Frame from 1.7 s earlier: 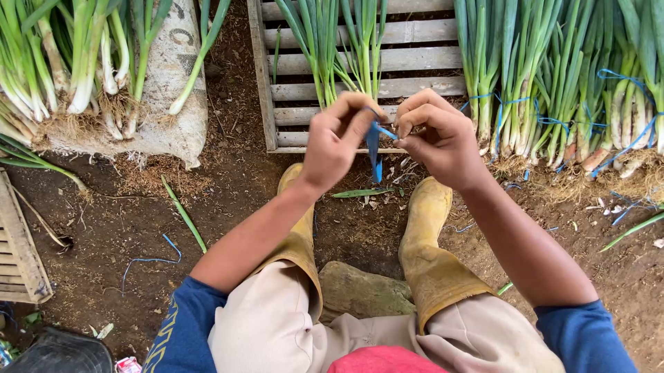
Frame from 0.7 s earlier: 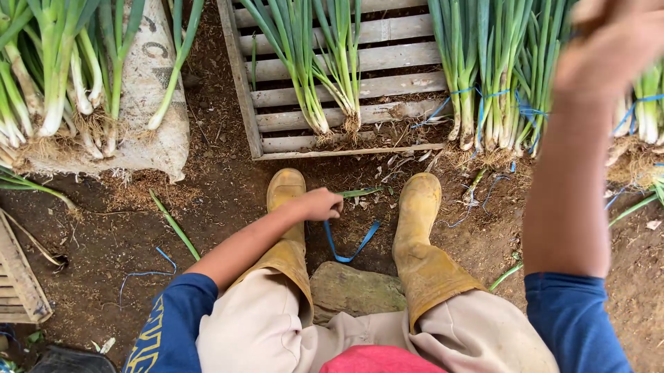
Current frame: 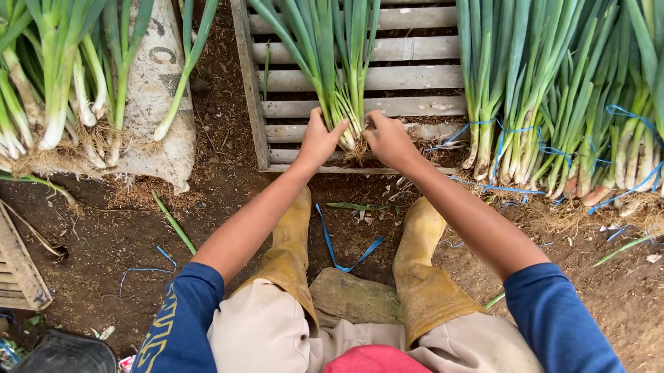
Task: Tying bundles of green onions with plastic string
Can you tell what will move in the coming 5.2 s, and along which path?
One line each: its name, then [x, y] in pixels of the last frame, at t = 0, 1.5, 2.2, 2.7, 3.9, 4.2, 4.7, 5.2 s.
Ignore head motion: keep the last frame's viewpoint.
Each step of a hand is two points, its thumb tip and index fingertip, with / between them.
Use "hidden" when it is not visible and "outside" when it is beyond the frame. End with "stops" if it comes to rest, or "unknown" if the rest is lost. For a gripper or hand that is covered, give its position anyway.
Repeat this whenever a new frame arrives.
thin blue plastic string: [498, 189] [440, 146] [405, 131] [374, 117] [339, 104] [337, 120] [345, 127] [362, 132]
bunch of green onions: [337, 83] [374, 104] [345, 89] [345, 101] [346, 76] [346, 79] [352, 86] [365, 98]
left hand: [347, 122]/[327, 112] [372, 162]/[360, 137] [329, 115]/[319, 95] [327, 104]/[329, 96] [342, 97]/[341, 97] [335, 100]/[340, 87] [342, 113]/[357, 112] [351, 126]/[358, 123]
right hand: [362, 142]/[363, 127] [362, 132]/[362, 134] [378, 111]/[372, 109] [403, 132]/[386, 125] [335, 114]/[332, 112] [343, 118]/[338, 119] [352, 123]/[353, 124] [369, 133]/[367, 135]

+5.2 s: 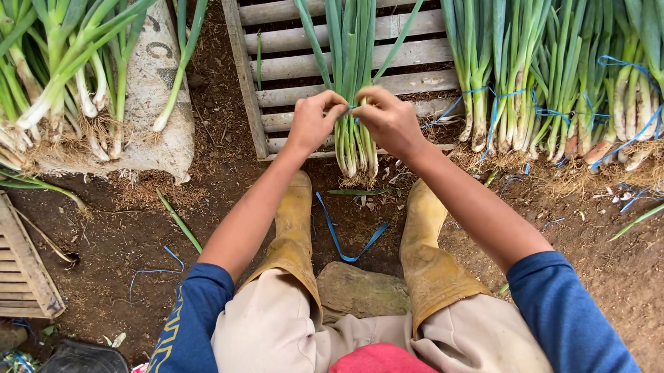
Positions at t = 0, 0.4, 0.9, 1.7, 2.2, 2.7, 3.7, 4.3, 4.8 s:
thin blue plastic string: [353, 112] [349, 127] [362, 123] [358, 130] stops
bunch of green onions: [353, 78] [351, 91] [360, 86] [344, 88] [343, 84] [348, 85] [341, 90] stops
left hand: [342, 108]/[348, 105] [317, 135]/[321, 133] [330, 115]/[332, 114] [341, 131]/[341, 129] [347, 131]/[345, 133] [346, 131]/[349, 133] [354, 135]/[342, 141] [351, 130]/[341, 140] [347, 133]/[346, 137]
right hand: [358, 110]/[357, 113] [387, 117]/[387, 121] [410, 92]/[410, 95] [391, 89]/[390, 93] [366, 124]/[370, 121] [374, 130]/[374, 124] [375, 128]/[373, 128] [378, 123]/[371, 128] [379, 123]/[370, 125]

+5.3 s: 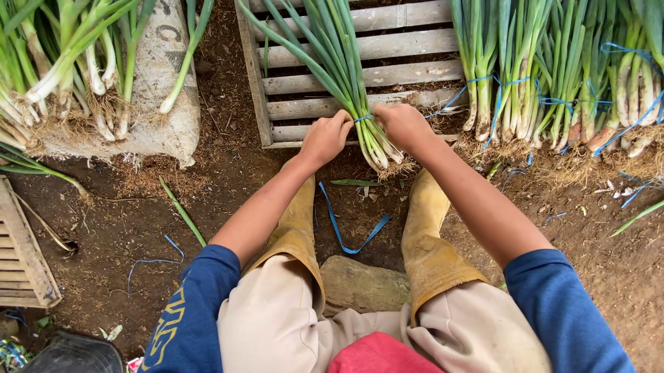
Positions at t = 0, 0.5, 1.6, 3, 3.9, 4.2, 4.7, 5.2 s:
thin blue plastic string: [362, 118] [367, 118] [359, 114] [366, 102] [375, 112] [374, 113] [375, 102] [363, 116]
bunch of green onions: [345, 78] [351, 80] [351, 76] [351, 66] [359, 78] [358, 79] [355, 69] [355, 73]
left hand: [350, 124]/[349, 125] [351, 130]/[350, 130] [350, 120]/[348, 121] [364, 106]/[363, 106] [370, 116]/[371, 111] [369, 116]/[369, 113] [370, 113]/[369, 111] [366, 109]/[367, 110]
right hand: [382, 119]/[377, 122] [383, 114]/[375, 116] [371, 113]/[364, 109] [366, 116]/[362, 112] [375, 111]/[373, 112] [376, 113]/[374, 111] [377, 117]/[375, 110] [372, 108]/[374, 111]

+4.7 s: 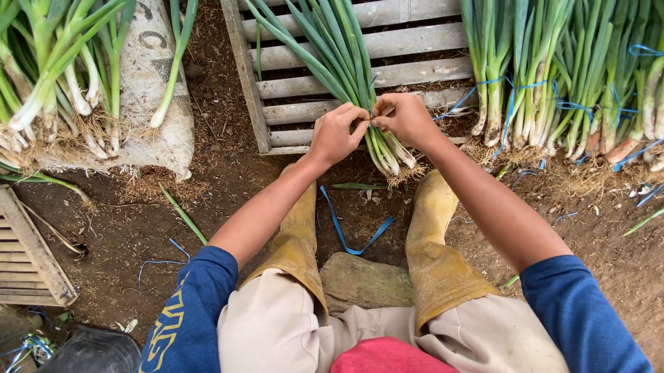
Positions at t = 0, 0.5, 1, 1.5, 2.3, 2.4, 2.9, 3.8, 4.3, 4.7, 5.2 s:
thin blue plastic string: [371, 117] [359, 135] [372, 130] [377, 127] [387, 167] [415, 167] [595, 83] [454, 112] stops
bunch of green onions: [351, 78] [350, 88] [352, 90] [354, 87] [350, 108] [377, 98] [592, 47] [437, 77] stops
bunch of green onions: hidden hidden hidden hidden hidden hidden hidden hidden hidden [119, 47] [148, 42]
left hand: [368, 123]/[367, 120] [364, 116]/[365, 117] [360, 119]/[359, 121] [353, 124]/[347, 128] [357, 108]/[368, 99] [373, 95]/[383, 83] [451, 74]/[420, 16] [308, 182]/[316, 174] [262, 171]/[275, 165] [201, 143]/[209, 145] [118, 101]/[40, 93]
right hand: [376, 124]/[373, 117] [370, 116]/[372, 120] [377, 118]/[380, 124] [390, 110]/[393, 112] [378, 189]/[378, 126] [396, 187]/[397, 119] [537, 122]/[596, 68] [312, 137]/[302, 100] [71, 126]/[21, 124] [135, 106]/[122, 112] [161, 126]/[154, 122]

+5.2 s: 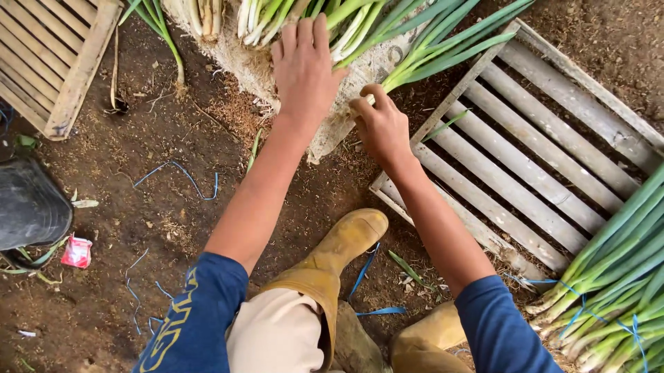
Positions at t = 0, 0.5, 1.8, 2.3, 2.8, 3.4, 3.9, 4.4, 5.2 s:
bunch of green onions: [420, 60] [423, 55] outside [555, 204] [536, 195] [519, 195] [519, 192] [541, 188] [542, 202]
left hand: [349, 68]/[320, 17] [354, 69]/[335, 51] [330, 34]/[333, 4] [494, 216]/[476, 213] [485, 214]/[471, 202] [505, 231]/[474, 201] [507, 236]/[486, 208] [549, 235]/[534, 210] [544, 257]/[529, 226]
right hand: [352, 110]/[353, 103] [377, 113]/[367, 92] [635, 254]/[661, 242] [471, 254]/[486, 245] [502, 268]/[542, 250] [465, 257]/[499, 236] [457, 243]/[489, 228] [532, 263]/[505, 241] [514, 252]/[497, 235]

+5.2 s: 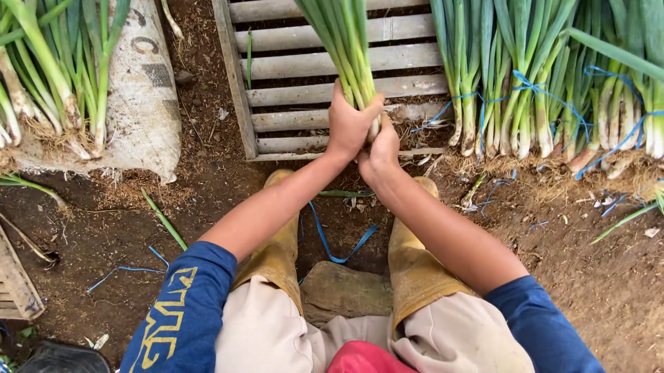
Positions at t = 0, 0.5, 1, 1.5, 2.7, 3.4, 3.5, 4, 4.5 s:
wide blue plastic string: [336, 259] [336, 259] [334, 261] [336, 258] [353, 110] [386, 115] [388, 120] [366, 170] [365, 152]
bunch of green onions: [350, 54] [319, 73] [320, 78] [320, 81] [312, 77] stops
left hand: [388, 97]/[364, 82] [338, 119]/[320, 99] [338, 118]/[302, 84] [332, 123]/[296, 87] [338, 118]/[344, 117] [333, 166]/[337, 168] [337, 178]/[338, 182] [344, 128]/[353, 105] [358, 128]/[362, 122]
right hand: [388, 111]/[369, 110] [339, 150]/[342, 142] [370, 240]/[359, 232] [369, 230]/[368, 227] [375, 91]/[382, 95] [466, 31]/[472, 30] [468, 33]/[473, 39] [366, 119]/[375, 111] [359, 126]/[367, 123]

